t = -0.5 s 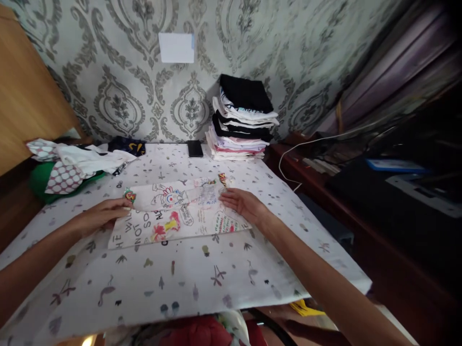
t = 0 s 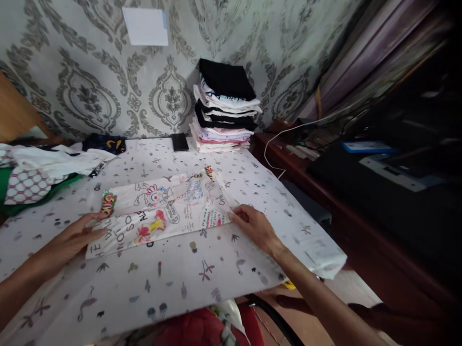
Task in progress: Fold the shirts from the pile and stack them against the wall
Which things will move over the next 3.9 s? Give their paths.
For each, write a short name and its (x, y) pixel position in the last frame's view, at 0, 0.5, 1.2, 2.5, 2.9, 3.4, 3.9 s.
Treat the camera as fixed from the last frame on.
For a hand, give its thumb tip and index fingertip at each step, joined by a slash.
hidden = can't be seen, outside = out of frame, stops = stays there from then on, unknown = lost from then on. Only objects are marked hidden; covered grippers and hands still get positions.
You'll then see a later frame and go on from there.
white graffiti-print shirt: (162, 211) (164, 213) (170, 212) (176, 210) (173, 210) (165, 210) (167, 212)
left hand: (111, 222)/(109, 216) (104, 230)/(102, 222) (199, 176)/(195, 177) (191, 177)/(185, 179) (190, 177)/(185, 179) (192, 174)/(187, 179) (163, 199)/(155, 204)
right hand: (230, 212)/(235, 218) (231, 211)/(236, 218) (235, 220)/(235, 220) (246, 209)/(242, 200) (242, 216)/(233, 204) (204, 196)/(197, 193) (191, 195)/(188, 185)

